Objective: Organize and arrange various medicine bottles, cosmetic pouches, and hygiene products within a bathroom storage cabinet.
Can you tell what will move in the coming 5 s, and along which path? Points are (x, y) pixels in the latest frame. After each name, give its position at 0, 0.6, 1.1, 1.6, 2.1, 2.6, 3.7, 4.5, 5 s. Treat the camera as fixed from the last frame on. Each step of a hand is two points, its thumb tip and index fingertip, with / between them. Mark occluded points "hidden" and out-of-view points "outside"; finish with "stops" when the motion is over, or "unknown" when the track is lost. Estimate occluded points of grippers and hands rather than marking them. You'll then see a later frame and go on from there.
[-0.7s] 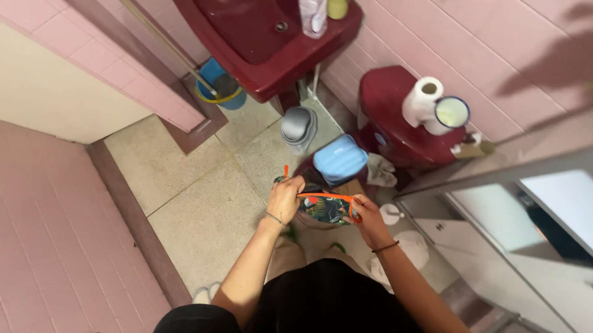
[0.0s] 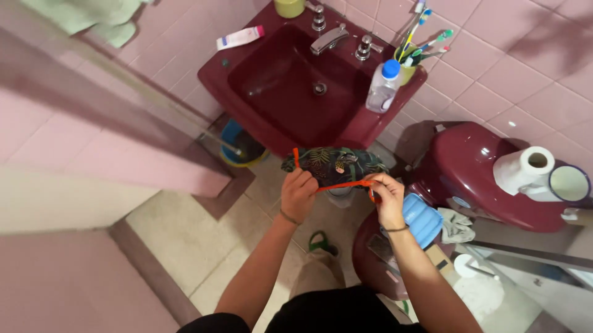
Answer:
tropical-print pouch with orange zipper: (335, 168) (323, 166) (327, 150) (334, 109) stops
left hand: (316, 187)/(311, 189) (291, 176)/(291, 176) (312, 170)/(309, 152) (413, 180)/(416, 164) outside outside outside outside (522, 287)/(516, 263)
right hand: (373, 183)/(367, 182) (332, 194)/(327, 189) (351, 186)/(352, 185) (435, 182)/(440, 178) outside outside outside outside outside

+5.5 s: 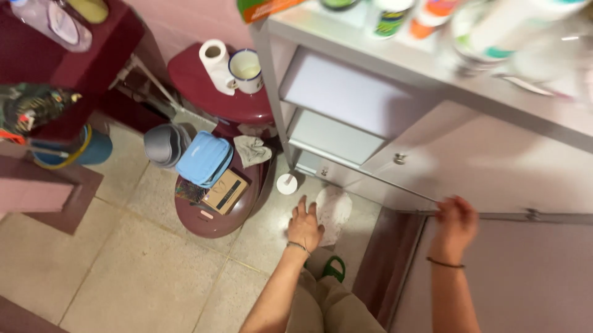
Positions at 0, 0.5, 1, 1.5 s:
left hand: (319, 229)/(312, 202) (332, 210)/(331, 193) (325, 119)/(329, 103) (318, 122)/(318, 116)
right hand: (450, 202)/(456, 199) (414, 215)/(417, 209) (342, 162)/(346, 158) (339, 169)/(341, 166)

